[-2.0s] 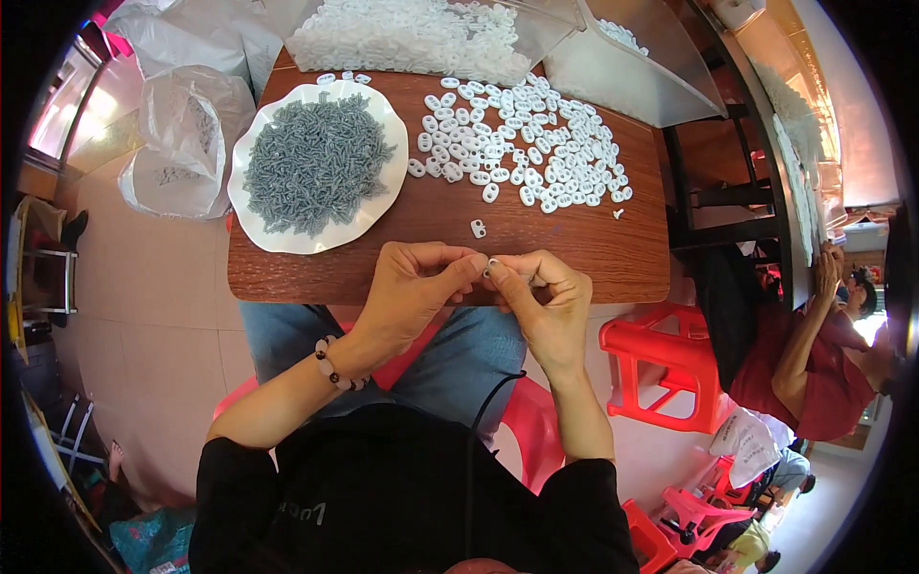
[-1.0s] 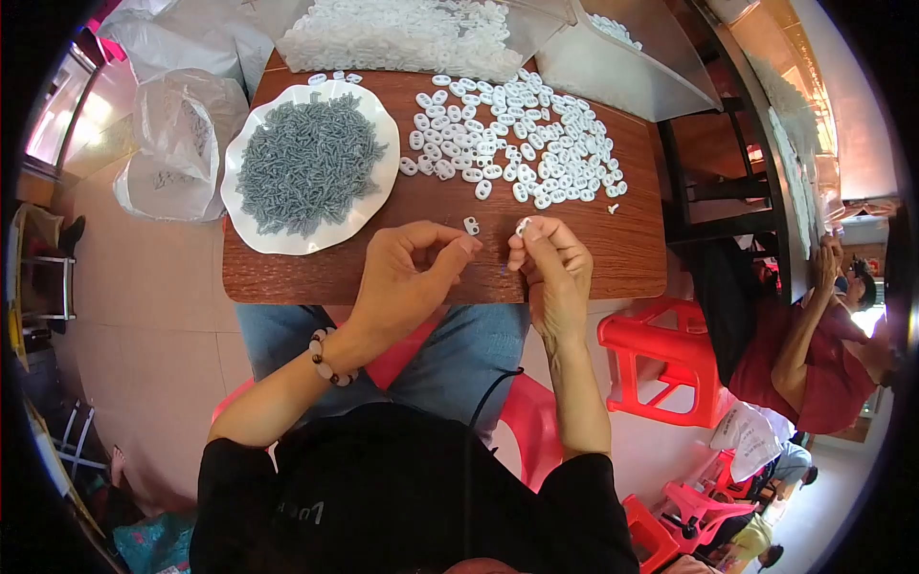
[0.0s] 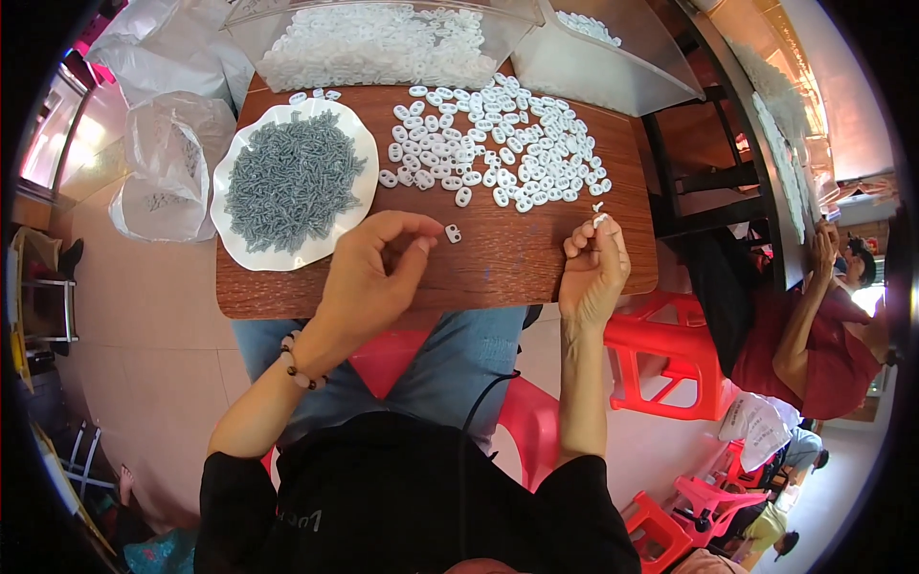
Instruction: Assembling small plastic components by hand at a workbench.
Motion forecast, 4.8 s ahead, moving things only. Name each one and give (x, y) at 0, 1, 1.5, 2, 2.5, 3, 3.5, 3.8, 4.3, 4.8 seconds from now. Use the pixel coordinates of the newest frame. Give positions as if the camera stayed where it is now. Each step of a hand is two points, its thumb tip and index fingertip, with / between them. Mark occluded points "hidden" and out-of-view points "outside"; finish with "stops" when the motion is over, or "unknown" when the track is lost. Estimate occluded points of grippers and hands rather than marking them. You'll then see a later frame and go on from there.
small white plastic two-hole insert: (599, 220) (583, 215) (584, 215) (584, 215) (586, 214) (592, 215) (585, 219) (487, 244) (489, 252) (474, 275)
left hand: (427, 243)/(438, 233) (384, 205)/(393, 188) (370, 181)/(376, 167) (425, 197)/(434, 173) (307, 173)/(304, 155) (312, 156)/(303, 159) (310, 168)/(315, 179) (412, 232)/(421, 247) (456, 246)/(465, 260) (457, 256)/(464, 267)
right hand: (608, 225)/(598, 221) (591, 220)/(585, 217) (593, 219)/(585, 217) (592, 220)/(585, 218) (594, 220)/(587, 217) (600, 221)/(594, 219) (588, 225)/(581, 223) (497, 246)/(490, 235) (497, 258)/(491, 242) (473, 274)/(476, 265)

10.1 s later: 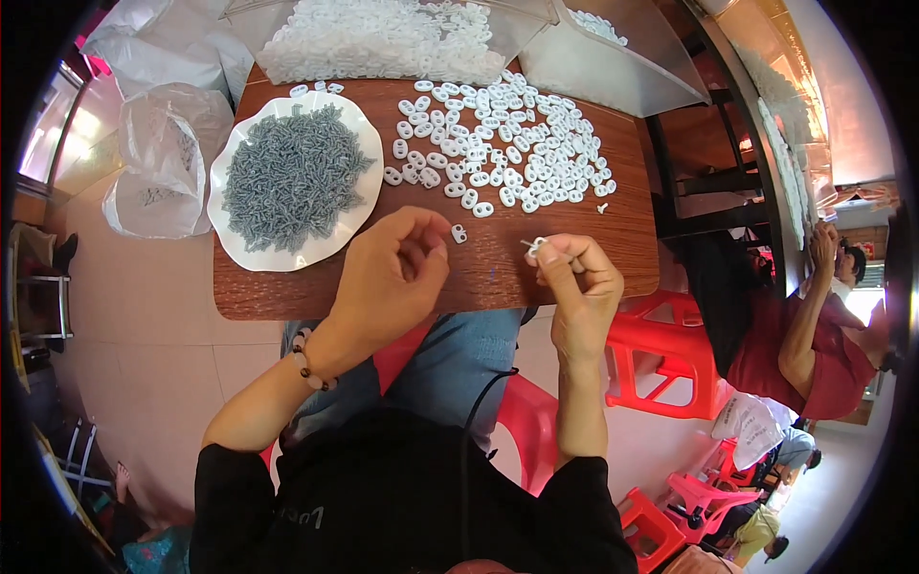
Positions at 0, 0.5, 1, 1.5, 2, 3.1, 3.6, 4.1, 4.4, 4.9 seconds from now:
small white plastic two-hole insert: (537, 247) (541, 251) (544, 248) (521, 269) (517, 277) (494, 284) stops
white oval plastic shell: (482, 210) (486, 208) (484, 226) (474, 260) (490, 283) (469, 277) stops
small gray spring: (526, 243) (530, 246) (533, 245) (511, 265) (505, 273) (484, 282) stops
left hand: (447, 252)/(446, 237) (485, 216)/(482, 193) (477, 216)/(490, 214) (466, 256)/(474, 248) (492, 287)/(495, 275) (456, 276)/(472, 271) (452, 274)/(468, 270) (454, 278)/(469, 271) stops
right hand: (545, 248)/(541, 247) (554, 251)/(549, 250) (554, 250)/(548, 247) (536, 267)/(526, 267) (531, 272)/(522, 273) (508, 281)/(505, 281) stops

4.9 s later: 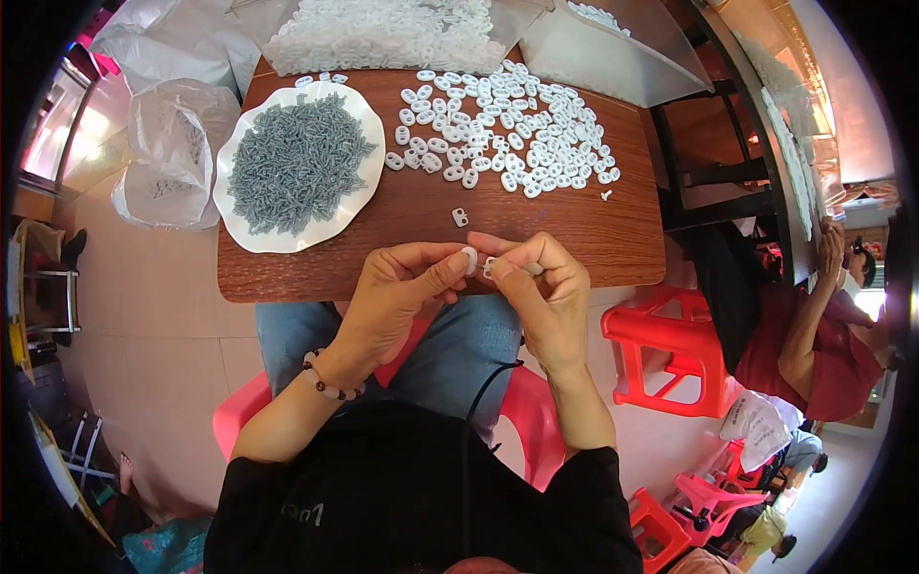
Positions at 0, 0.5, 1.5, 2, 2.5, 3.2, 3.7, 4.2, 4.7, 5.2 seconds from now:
small white plastic two-hole insert: (490, 268) (483, 268) (481, 296) (476, 289) (477, 290) (478, 293) (474, 282) (490, 269) (492, 271) (494, 282)
white oval plastic shell: (470, 261) (470, 265) (468, 291) (464, 282) (467, 289) (467, 296) (465, 279) (480, 264) (482, 266) (483, 273)
left hand: (457, 263)/(470, 254) (458, 265)/(471, 258) (458, 299)/(473, 289) (458, 299)/(467, 291) (461, 299)/(470, 294) (468, 298)/(477, 305) (447, 275)/(462, 291) (464, 259)/(482, 278) (476, 264)/(486, 288) (469, 265)/(484, 303)
right hand: (504, 265)/(500, 267) (495, 268)/(495, 267) (491, 300)/(445, 267) (491, 289)/(438, 256) (490, 296)/(435, 263) (489, 297)/(442, 284) (482, 286)/(441, 266) (493, 271)/(455, 244) (495, 276)/(454, 239) (499, 290)/(461, 249)

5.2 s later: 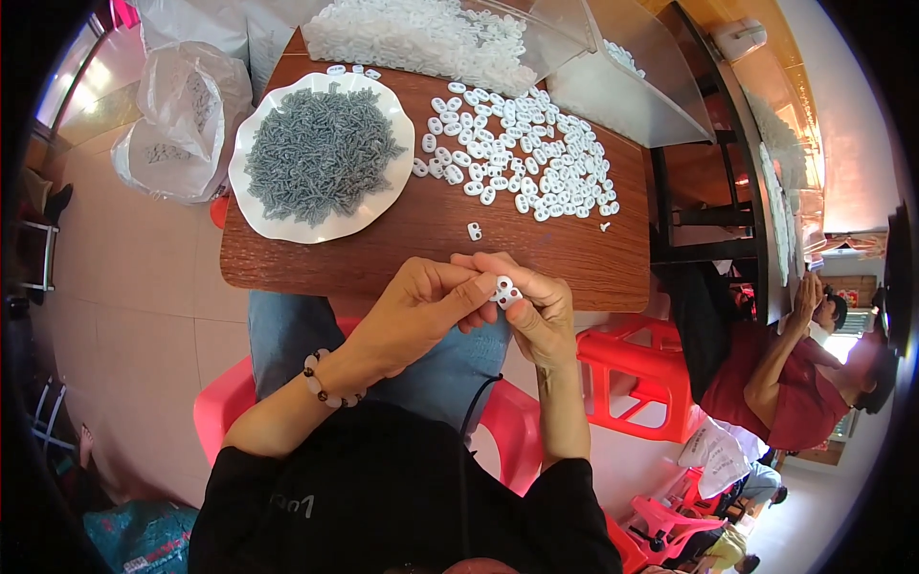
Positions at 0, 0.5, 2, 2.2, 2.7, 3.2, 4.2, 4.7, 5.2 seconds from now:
small white plastic two-hole insert: (510, 297) (509, 307) (498, 304) (495, 308) (495, 304) (496, 309) hidden hidden hidden
white oval plastic shell: (501, 288) (502, 299) (492, 298) (491, 300) (490, 297) (492, 302) (496, 279) (490, 273) (487, 270)
left hand: (491, 280)/(497, 316) (494, 292)/(491, 328) (486, 298)/(480, 324) (486, 298)/(479, 326) (482, 291)/(489, 321) (477, 300)/(490, 334) (483, 278)/(498, 300) (478, 273)/(492, 285) (476, 269)/(485, 291)
right hand: (517, 306)/(479, 262) (517, 323)/(476, 273) (498, 323)/(470, 279) (492, 325)/(469, 281) (494, 316)/(470, 281) (497, 322)/(469, 290) (506, 298)/(477, 255) (507, 282)/(472, 248) (498, 273)/(470, 249)

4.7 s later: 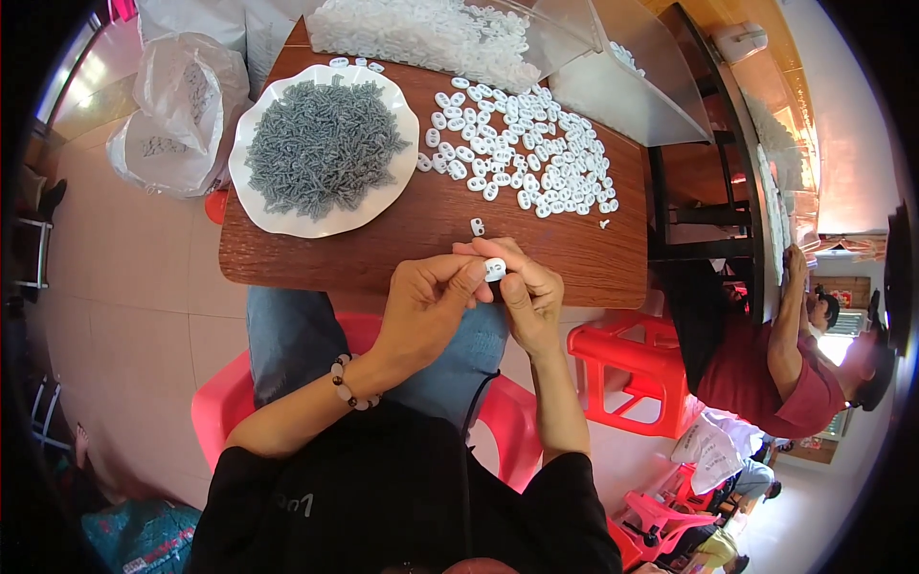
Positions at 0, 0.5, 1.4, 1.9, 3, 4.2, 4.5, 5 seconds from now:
white oval plastic shell: (494, 268) (491, 265) (504, 247) (509, 227) (518, 224) (500, 242) stops
left hand: (482, 268)/(496, 281) (480, 264)/(488, 287) (496, 241)/(497, 270) (504, 214)/(501, 242) (504, 222)/(509, 252) (478, 235)/(510, 239) (477, 235)/(508, 237) (473, 238)/(499, 242)
right hand: (511, 278)/(476, 244) (502, 268)/(473, 244) (515, 256)/(491, 226) (512, 239)/(504, 207) (515, 238)/(522, 210) (499, 263)/(516, 229) (500, 262)/(513, 225) (498, 262)/(510, 222)

